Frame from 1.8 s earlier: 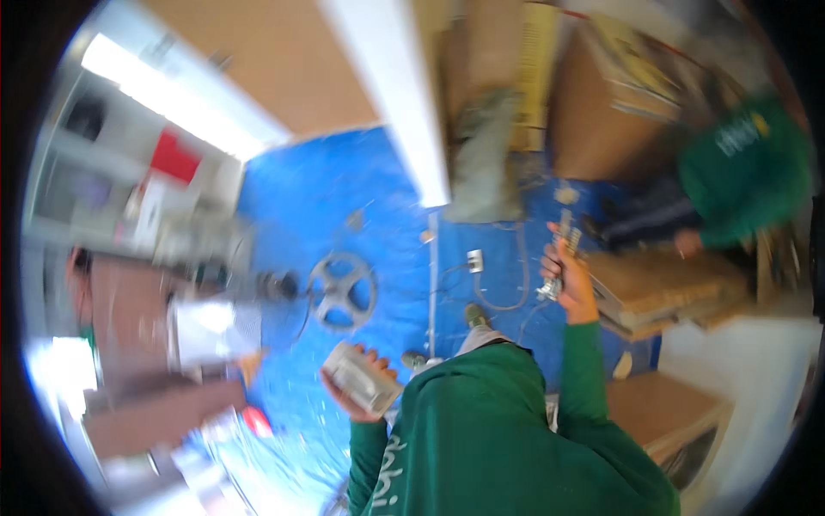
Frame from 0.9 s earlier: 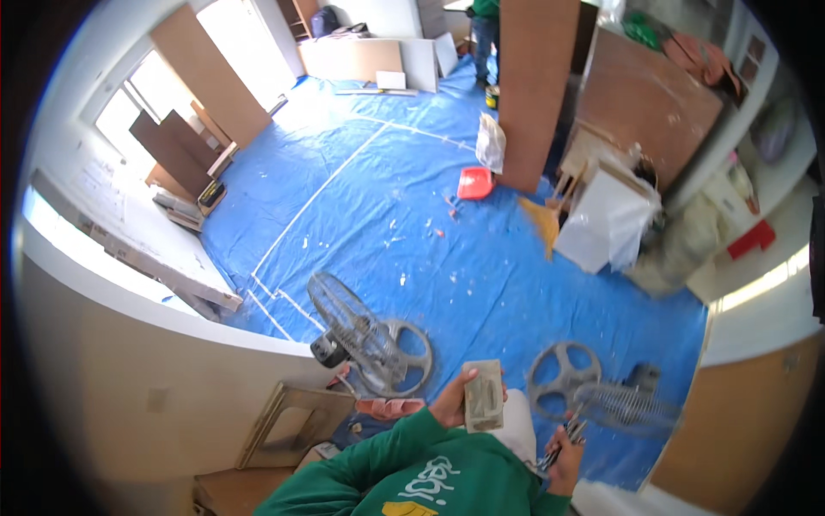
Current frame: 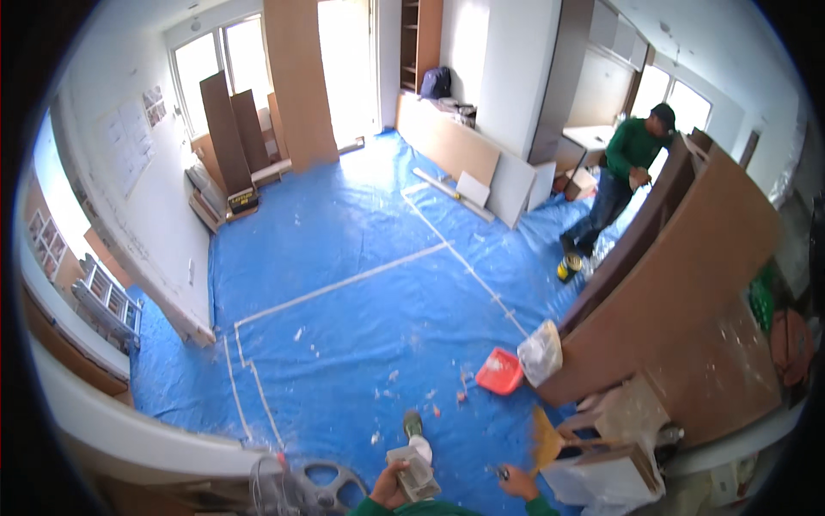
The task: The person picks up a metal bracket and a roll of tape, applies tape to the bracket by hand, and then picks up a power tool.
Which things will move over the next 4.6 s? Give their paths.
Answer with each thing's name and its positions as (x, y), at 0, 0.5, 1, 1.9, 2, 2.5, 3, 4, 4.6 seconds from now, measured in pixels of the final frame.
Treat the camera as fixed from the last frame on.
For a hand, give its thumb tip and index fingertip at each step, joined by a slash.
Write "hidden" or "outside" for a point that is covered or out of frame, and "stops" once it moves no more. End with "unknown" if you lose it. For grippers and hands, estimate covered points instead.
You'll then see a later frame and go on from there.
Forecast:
small clear plastic box: (414, 473) (380, 262) (370, 191) (376, 113) (379, 111) (387, 96) (424, 91) (456, 105) (452, 94)
bundle of metal bolts and anchors: (504, 475) (492, 349) (479, 267) (458, 166) (457, 158) (449, 128) (439, 119) (419, 103) (431, 81)
left hand: (405, 465)/(421, 459) (375, 258)/(383, 260) (362, 200)/(374, 203) (374, 118)/(374, 120) (375, 116)/(375, 119) (384, 100)/(384, 103) (421, 94)/(425, 95) (453, 111)/(457, 111) (436, 81)/(436, 84)
right hand: (497, 481)/(498, 473) (486, 368)/(490, 368) (471, 269)/(476, 270) (423, 209)/(429, 216) (420, 202)/(425, 209) (445, 128)/(449, 128) (391, 149)/(394, 154) (417, 102)/(422, 105) (429, 79)/(434, 83)

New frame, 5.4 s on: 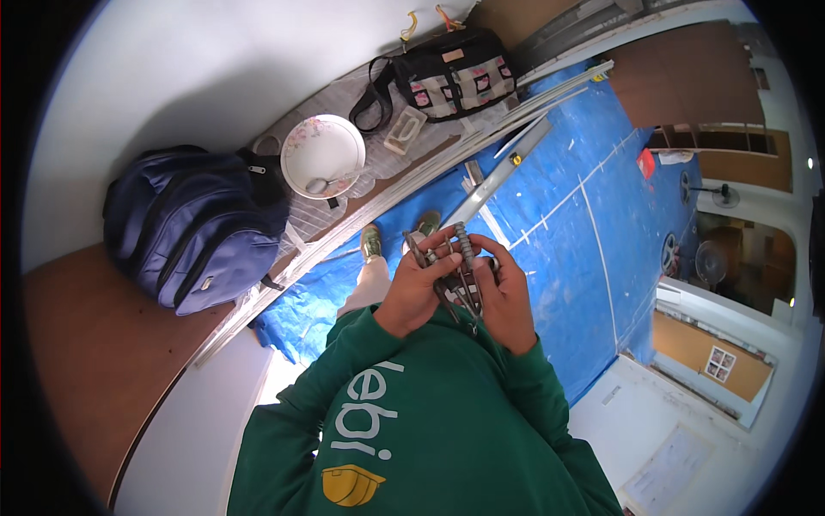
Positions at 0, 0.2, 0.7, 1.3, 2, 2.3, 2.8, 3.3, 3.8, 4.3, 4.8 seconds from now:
bundle of metal bolts and anchors: (451, 271) (453, 277) (458, 279) (455, 272) (487, 282) (484, 286) (467, 281) (455, 272) (445, 261) stops
left hand: (455, 257)/(459, 229) (451, 256)/(459, 233) (442, 257)/(464, 232) (418, 231)/(467, 231) (455, 267)/(481, 254) (471, 269)/(482, 272) (441, 240)/(464, 253) (455, 243)/(465, 227) (439, 238)/(441, 210) (446, 263)/(447, 201) (443, 265)/(460, 214)
right hand: (480, 261)/(472, 239) (481, 264)/(473, 244) (483, 269)/(490, 237) (468, 271)/(481, 256) (533, 254)/(522, 233) (516, 254)/(507, 232) (495, 258)/(482, 243) (474, 279)/(475, 261) (473, 308)/(482, 269) (482, 287)/(477, 264) (477, 284)/(472, 261)

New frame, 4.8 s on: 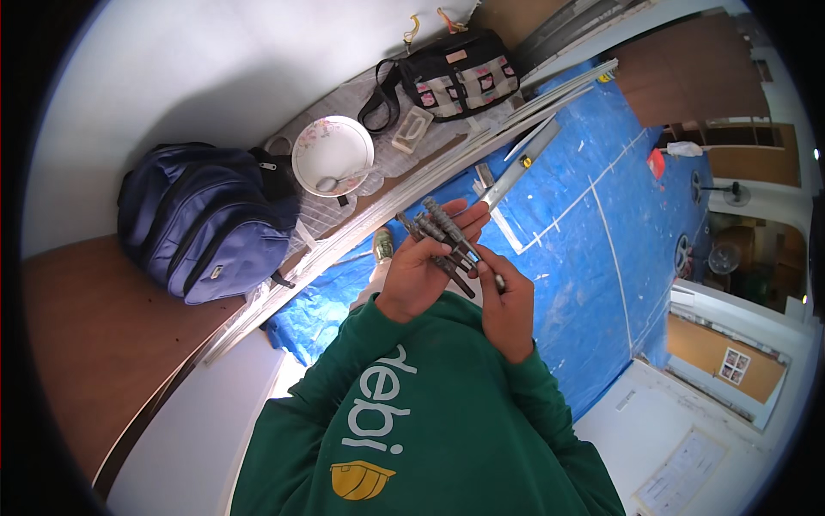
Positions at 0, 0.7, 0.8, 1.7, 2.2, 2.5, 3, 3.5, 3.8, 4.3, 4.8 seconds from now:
bundle of metal bolts and anchors: (447, 243) (437, 255) (438, 257) (434, 252) (432, 254) (434, 259) (424, 260) (429, 265) (429, 272) (438, 264) (447, 308)
left hand: (445, 249)/(462, 200) (435, 212)/(445, 238) (433, 211)/(448, 236) (434, 213)/(442, 230) (434, 219)/(435, 238) (440, 233)/(439, 254) (433, 245)/(425, 268) (443, 261)/(440, 282) (452, 274)/(444, 287) (467, 274)/(456, 282) (461, 328)/(483, 289)
right hand: (481, 270)/(475, 247) (528, 262)/(517, 253) (529, 259)/(518, 253) (461, 275)/(470, 260) (456, 275)/(457, 265) (458, 279)/(461, 270) (443, 293)/(441, 279) (448, 298)/(440, 290) (443, 306)/(438, 305) (466, 310)/(481, 269) (460, 318)/(453, 295)

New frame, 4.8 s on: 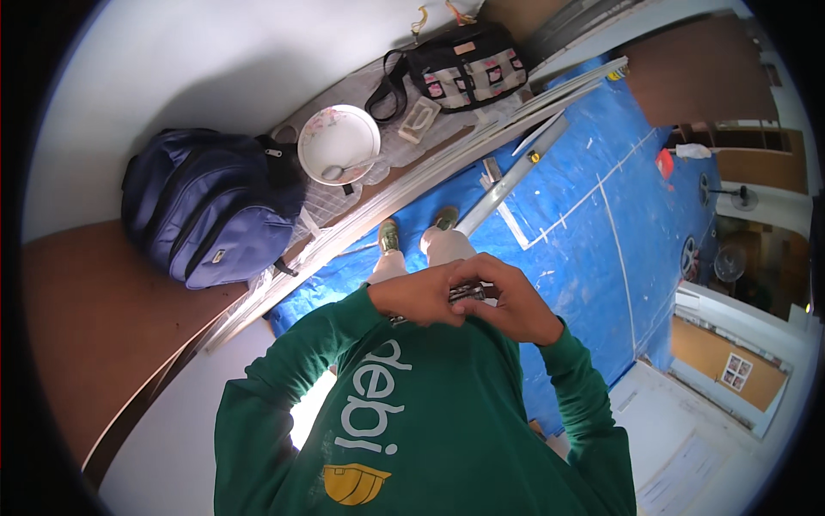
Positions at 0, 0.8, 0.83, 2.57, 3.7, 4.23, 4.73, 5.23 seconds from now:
bundle of metal bolts and anchors: (449, 297) (469, 278) (471, 277) (388, 354) (436, 280) (537, 349) (542, 381) (543, 388)
roll of masking tape: (286, 137) (286, 137) (286, 137) hidden (489, 270) (556, 357) (562, 374) (562, 372)
left hand: (462, 318)/(486, 279) (458, 293)/(477, 219) (461, 291)/(478, 216) (405, 349)/(383, 331) (465, 286)/(469, 256) (551, 351)/(554, 345) (557, 389)/(551, 385) (547, 397)/(548, 387)
right hand: (462, 307)/(455, 283) (463, 283)/(463, 260) (463, 285)/(464, 255) (299, 125)/(302, 122) (494, 249)/(492, 245) (559, 345)/(556, 340) (576, 366)/(579, 356) (562, 400)/(571, 396)

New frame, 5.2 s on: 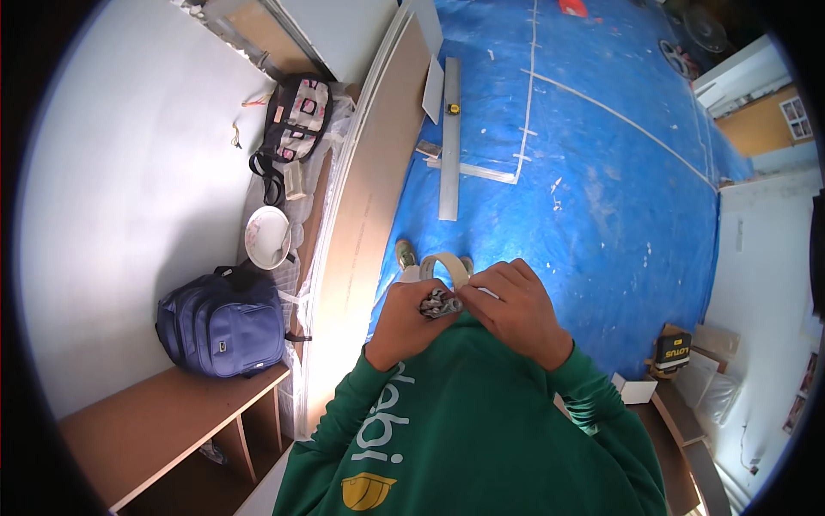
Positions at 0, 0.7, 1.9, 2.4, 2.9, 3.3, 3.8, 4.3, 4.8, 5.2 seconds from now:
bundle of metal bolts and anchors: (438, 304) (434, 319) (414, 309) (425, 311) (424, 298) (421, 284) (437, 282) (458, 281) (471, 257) (468, 259)
roll of masking tape: (445, 273) (461, 294) (467, 312) (478, 298) (475, 290) (460, 290) (443, 318) (455, 308) hidden hidden
left hand: (459, 312)/(450, 301) (462, 324)/(450, 317) (445, 322)/(443, 318) (446, 296)/(451, 294) (443, 276)/(439, 295) (411, 229)/(448, 277) (433, 236)/(451, 278) (445, 265)/(453, 254) (463, 264)/(454, 234) (455, 260)/(446, 216)
right hand: (474, 304)/(469, 294) (482, 290)/(481, 277) (512, 266)/(514, 273) (513, 273)/(507, 240) (497, 290)/(487, 285) (473, 297)/(467, 294) (448, 296)/(445, 289) (446, 284)/(449, 274) (443, 267)/(455, 236) (447, 274)/(453, 243)

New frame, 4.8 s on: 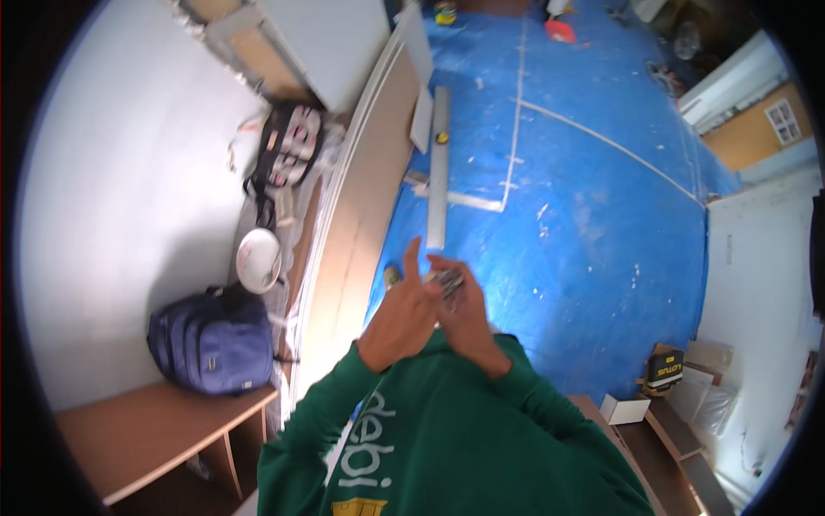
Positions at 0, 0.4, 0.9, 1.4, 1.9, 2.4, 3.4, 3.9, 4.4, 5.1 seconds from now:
bundle of metal bolts and anchors: (446, 281) (444, 283) (463, 274) (462, 273) (458, 287) (458, 292) (416, 275) (408, 275) (404, 289) (418, 307)
left hand: (437, 288)/(430, 260) (431, 284)/(423, 243) (452, 282)/(434, 234) (459, 287)/(437, 238) (438, 322)/(442, 262) (434, 318)/(438, 288) (409, 295)/(409, 268) (403, 298)/(405, 272) (399, 323)/(408, 300) (401, 310)/(424, 294)
right hand: (419, 291)/(432, 262) (424, 298)/(430, 269) (436, 278)/(448, 264) (438, 278)/(449, 254) (443, 283)/(457, 270) (443, 286)/(459, 273) (426, 329)/(425, 323) (437, 348)/(440, 332) (449, 360)/(458, 333) (454, 335)/(455, 310)

